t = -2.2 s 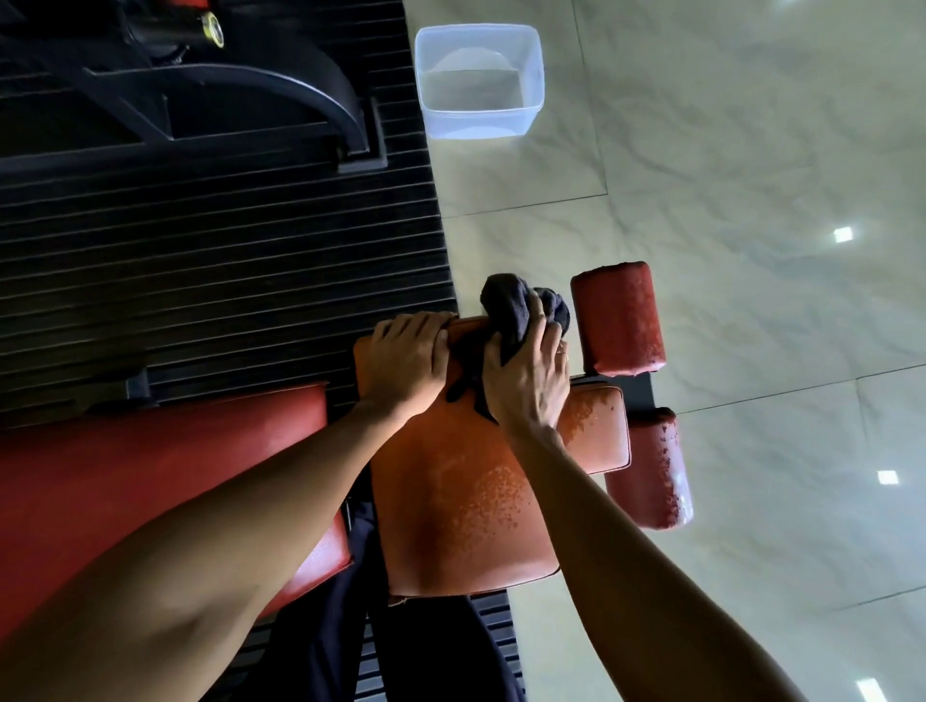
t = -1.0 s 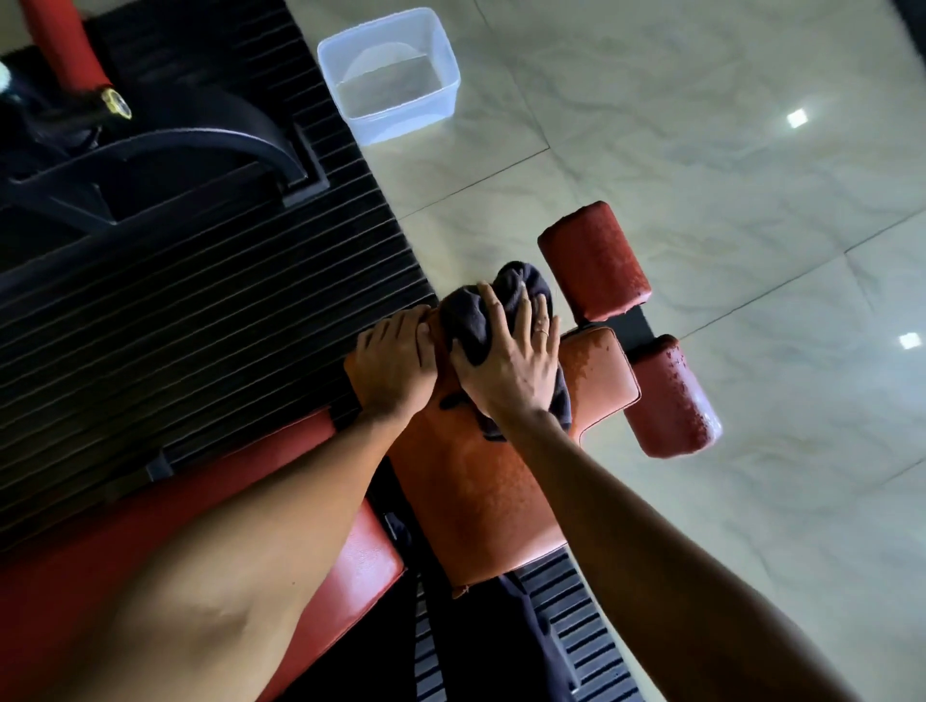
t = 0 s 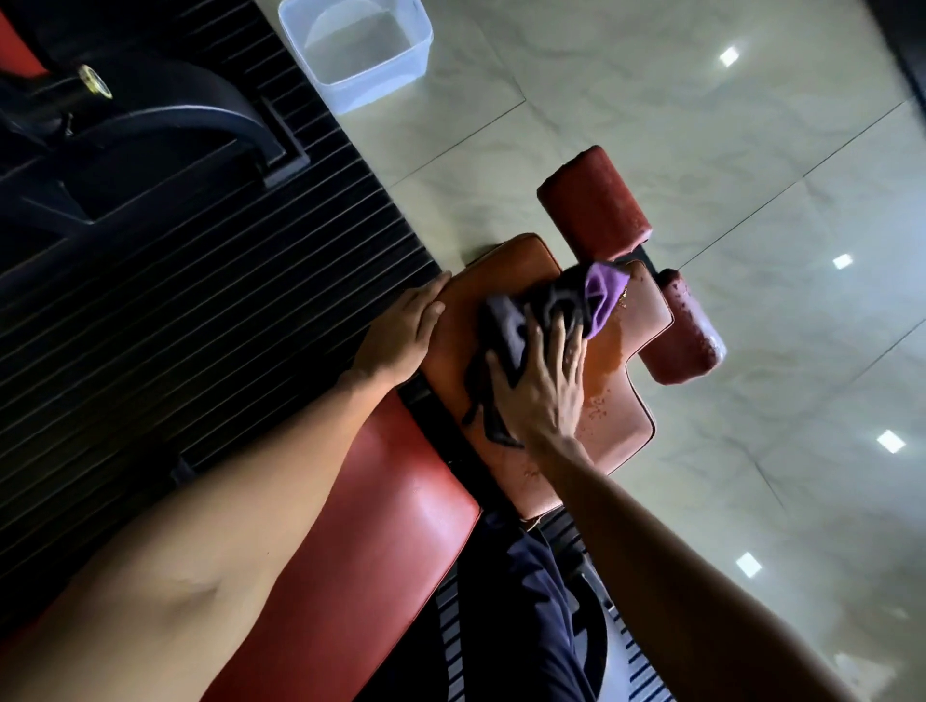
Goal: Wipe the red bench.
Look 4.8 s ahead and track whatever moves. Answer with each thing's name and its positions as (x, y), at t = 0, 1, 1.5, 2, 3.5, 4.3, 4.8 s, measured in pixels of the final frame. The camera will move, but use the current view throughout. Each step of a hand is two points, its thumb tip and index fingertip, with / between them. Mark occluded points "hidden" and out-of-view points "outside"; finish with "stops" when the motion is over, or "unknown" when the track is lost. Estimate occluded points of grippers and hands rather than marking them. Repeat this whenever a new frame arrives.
dark grey and purple cloth: (543, 318) (505, 369) (511, 351) (557, 310) (616, 299) (620, 289) (638, 285)
left hand: (438, 303)/(444, 274) (435, 310)/(439, 278) (437, 311)/(440, 280) (476, 320)/(505, 285) (554, 297)/(562, 272) stops
right hand: (488, 349)/(530, 314) (472, 436)/(514, 385) (474, 410)/(512, 367) (537, 355)/(578, 321) (584, 320)/(605, 267) (589, 292)/(603, 253) (608, 298)/(648, 265)

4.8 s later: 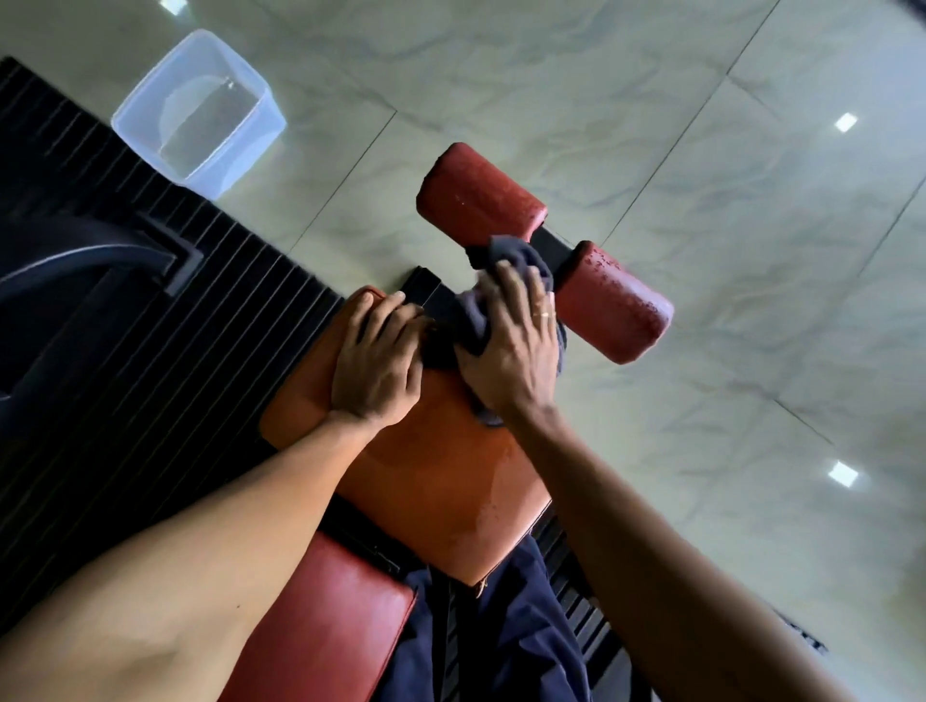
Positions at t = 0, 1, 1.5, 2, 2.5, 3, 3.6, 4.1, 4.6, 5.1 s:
dark grey and purple cloth: (496, 304) (466, 440) (475, 480) (485, 501) (531, 446) (545, 447) (548, 471) (503, 547) (555, 469) (571, 475)
left hand: (412, 341)/(420, 316) (400, 374)/(413, 337) (392, 423)/(402, 383) (439, 458)/(458, 422) (474, 435)/(490, 395) (471, 435)/(490, 397) (443, 458)/(467, 424) (441, 457)/(466, 422) (441, 456)/(465, 424) (465, 464)/(473, 429)
right hand: (466, 330)/(502, 276) (431, 492)/(472, 430) (433, 549)/(468, 485) (438, 542)/(497, 489) (468, 476)/(519, 425) (490, 464)/(571, 449) (508, 472)/(585, 465) (449, 530)/(484, 530) (532, 446)/(570, 491) (562, 499)/(589, 484)

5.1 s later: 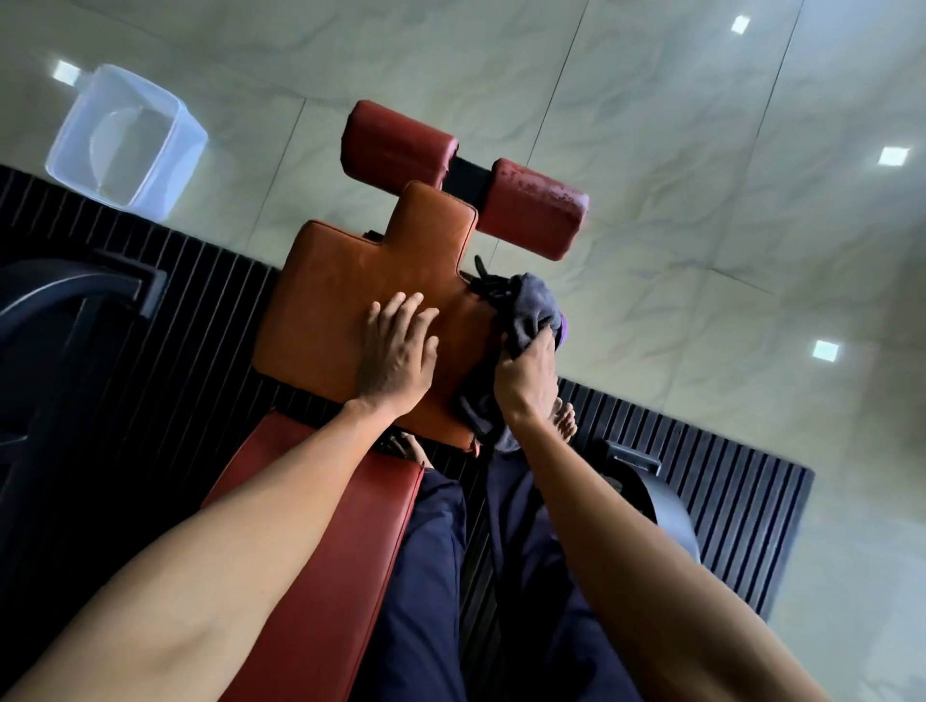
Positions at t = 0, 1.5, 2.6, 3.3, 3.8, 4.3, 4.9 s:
dark grey and purple cloth: (518, 326) (584, 169) (528, 169) (540, 175) (506, 171) (543, 198) (547, 193)
left hand: (429, 337)/(430, 311) (531, 196)/(538, 210) (496, 217)/(496, 241) (488, 226)/(512, 214) (493, 223)/(513, 207) (504, 234)/(518, 220) (506, 231)/(527, 214)
right hand: (515, 344)/(536, 332) (595, 163)/(603, 140) (524, 166)/(521, 154) (546, 190)/(536, 163) (510, 188)/(493, 160) (538, 226)/(513, 206) (556, 217)/(529, 200)

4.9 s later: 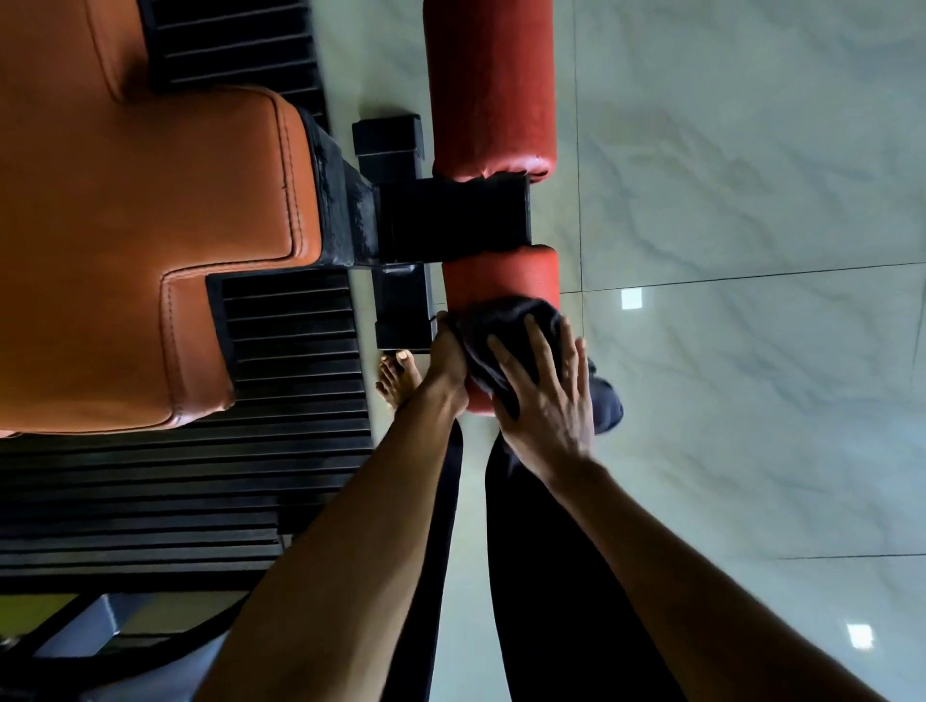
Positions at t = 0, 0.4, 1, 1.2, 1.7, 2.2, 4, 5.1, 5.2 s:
dark grey and purple cloth: (518, 350) (548, 334) (522, 289) (505, 286) (507, 166) (465, 59) (482, 11) (537, 19) (548, 36)
left hand: (448, 313)/(495, 331) (443, 310)/(480, 326) (442, 305)/(471, 318) (447, 289)/(462, 296) (446, 175)/(467, 178) (432, 144)/(435, 153) (434, 99)/(458, 130) (439, 73)/(428, 105) (438, 73)/(427, 104)
right hand: (490, 379)/(494, 328) (518, 355)/(570, 329) (496, 304)/(543, 247) (491, 301)/(522, 233) (491, 194)/(519, 115) (443, 88)/(430, 54) (473, 41)/outside outside outside/(560, 27)

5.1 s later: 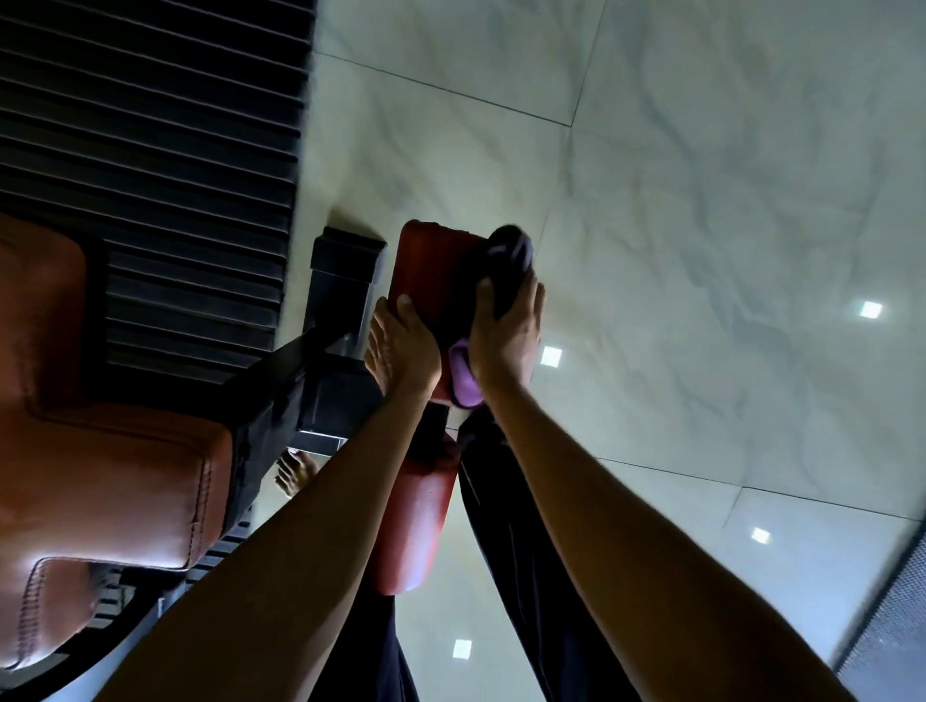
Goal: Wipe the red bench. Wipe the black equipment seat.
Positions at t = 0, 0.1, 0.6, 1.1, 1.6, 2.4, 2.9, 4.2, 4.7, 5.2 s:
dark grey and purple cloth: (493, 297) (503, 293) (506, 293) (483, 366) (460, 365) (427, 381) (524, 583) hidden hidden hidden
left hand: (399, 300)/(385, 299) (398, 298)/(384, 298) (403, 298)/(393, 297) (398, 298)/(389, 293) (407, 328)/(403, 308) (392, 397)/(391, 380) (142, 665)/(155, 514) unknown
right hand: (484, 281)/(517, 265) (511, 279)/(518, 280) (506, 262)/(513, 269) (486, 337)/(490, 344) (433, 390)/(445, 343) (427, 393)/(420, 340) (555, 622)/(534, 465) unknown

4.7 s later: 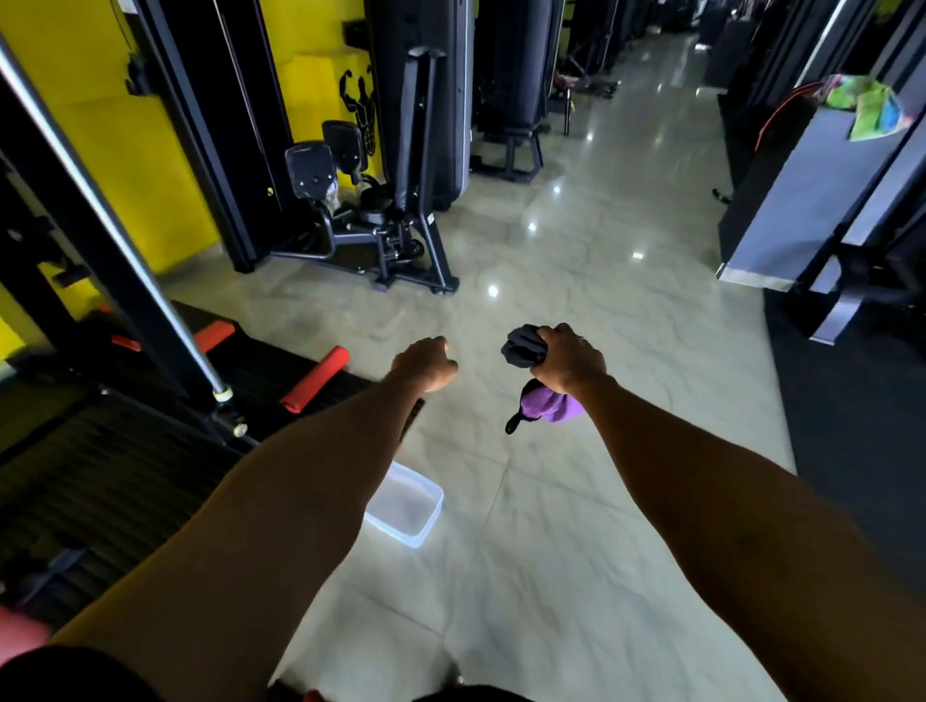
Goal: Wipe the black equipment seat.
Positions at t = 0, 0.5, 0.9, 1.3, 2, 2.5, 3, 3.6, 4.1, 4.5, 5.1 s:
dark grey and purple cloth: (538, 373) (507, 276) (479, 228) (437, 193) (381, 161) (350, 148) (332, 131) (316, 137) (294, 143) (292, 143) (287, 138)
black swivelling knee pad: (311, 169) (311, 169) (311, 169) (311, 169) (311, 169) (311, 169) (311, 169) (301, 166) (291, 168) stops
left hand: (447, 359)/(443, 342) (456, 270)/(449, 262) (432, 234)/(422, 231) (399, 203)/(390, 201) (355, 167)/(346, 168) (327, 156)/(321, 159) (309, 146)/(303, 151) (294, 141)/(288, 145) (286, 145)/(291, 149) (282, 134)/(283, 141) (286, 138)/(279, 136)
right hand: (537, 363)/(537, 337) (508, 269)/(507, 253) (479, 223)/(477, 214) (437, 190)/(435, 183) (380, 157)/(377, 151) (349, 145)/(347, 139) (332, 129)/(332, 123) (306, 130)/(308, 135) (292, 135)/(290, 138) (286, 128)/(289, 133) (284, 128)/(288, 136)

